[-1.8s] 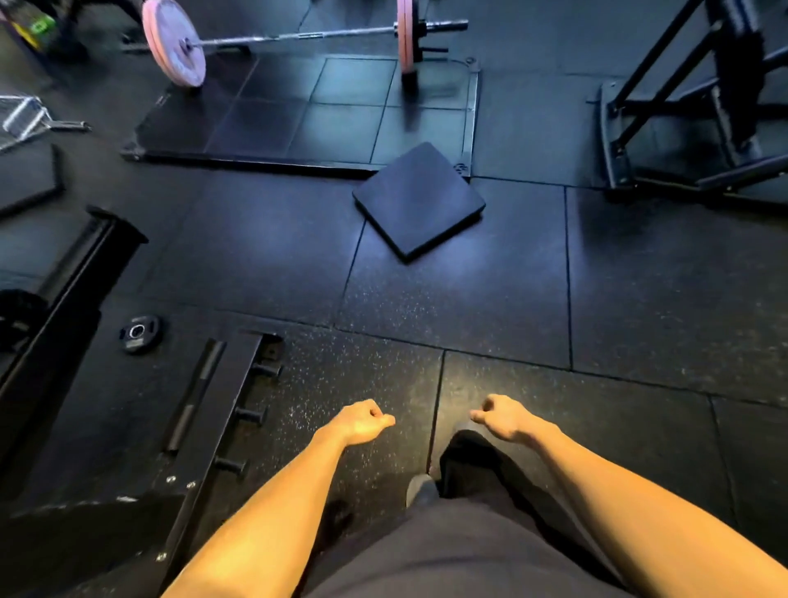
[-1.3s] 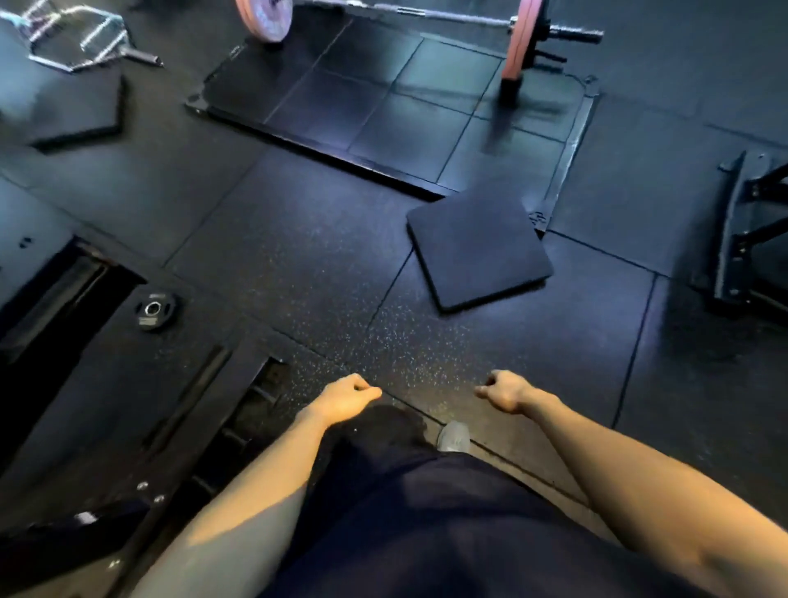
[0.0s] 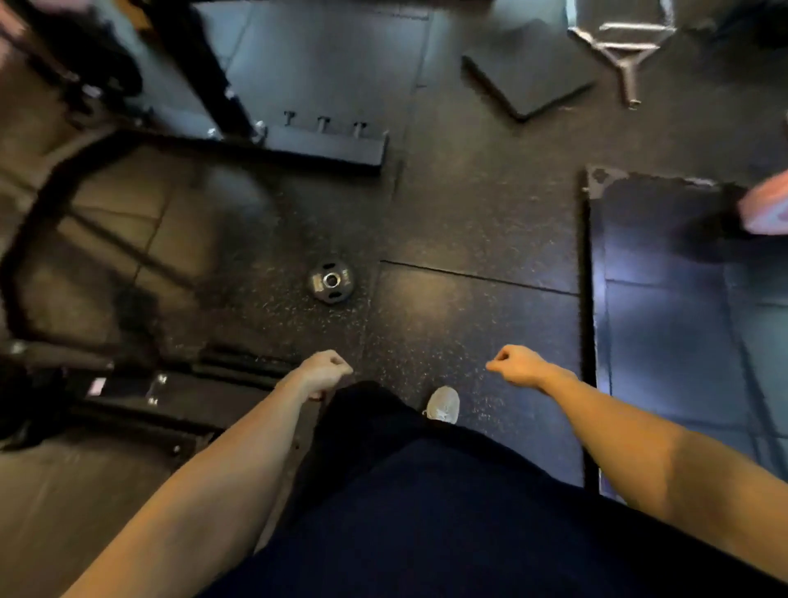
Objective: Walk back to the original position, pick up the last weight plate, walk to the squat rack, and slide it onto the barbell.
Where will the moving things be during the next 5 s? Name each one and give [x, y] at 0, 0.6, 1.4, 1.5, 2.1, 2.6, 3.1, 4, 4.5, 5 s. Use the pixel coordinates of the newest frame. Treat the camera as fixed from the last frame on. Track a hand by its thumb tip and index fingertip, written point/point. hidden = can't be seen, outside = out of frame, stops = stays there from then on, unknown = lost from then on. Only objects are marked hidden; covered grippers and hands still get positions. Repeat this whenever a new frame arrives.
black 2.5 kg Hammer Strength weight plate: [331, 281] [331, 281] [331, 281] [332, 282] [332, 279] [296, 241] [299, 235] [449, 531] outside outside
left hand: [347, 364]/[346, 369] [290, 280]/[291, 286] [331, 298]/[327, 309] [332, 299]/[326, 308] [323, 297]/[320, 306] [272, 258]/[266, 267] [303, 266]/[286, 285] [493, 581]/outside outside outside
right hand: [481, 360]/[491, 365] [352, 216]/[363, 220] [329, 263]/[331, 258] [329, 264]/[329, 257] [333, 258]/[333, 253] [310, 218]/[316, 215] [293, 196]/[292, 198] [405, 518]/[387, 513] outside outside

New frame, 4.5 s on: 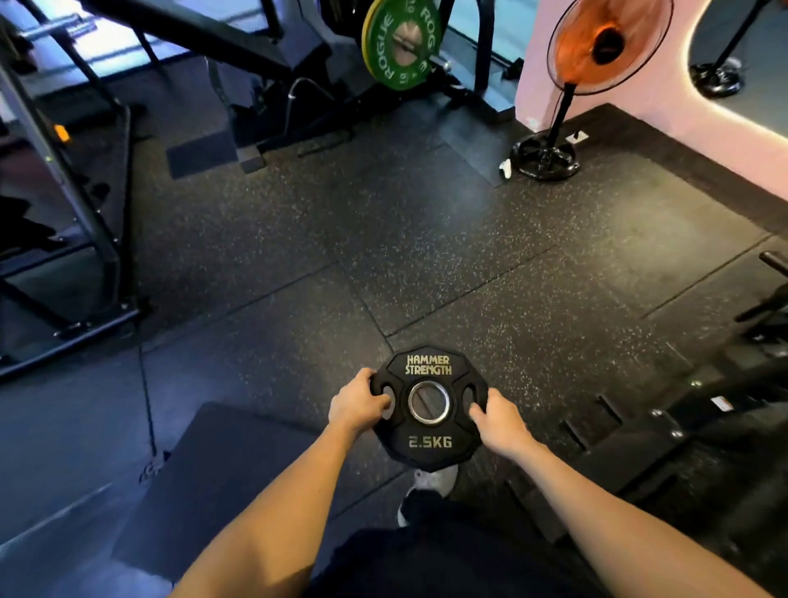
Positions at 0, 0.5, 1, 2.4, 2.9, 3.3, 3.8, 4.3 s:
black 2.5 kg Hammer Strength weight plate: [428, 404] [457, 243] [506, 135] [678, 32] [736, 46] [781, 40] outside outside
left hand: [385, 397]/[378, 379] [431, 223]/[426, 218] [486, 124]/[484, 122] [671, 20]/[674, 23] [742, 34]/[748, 42] outside outside outside
right hand: [473, 404]/[481, 400] [489, 240]/[497, 247] [529, 143]/[532, 150] [691, 39]/[691, 51] [738, 53]/[735, 68] [773, 45]/[767, 51] outside outside

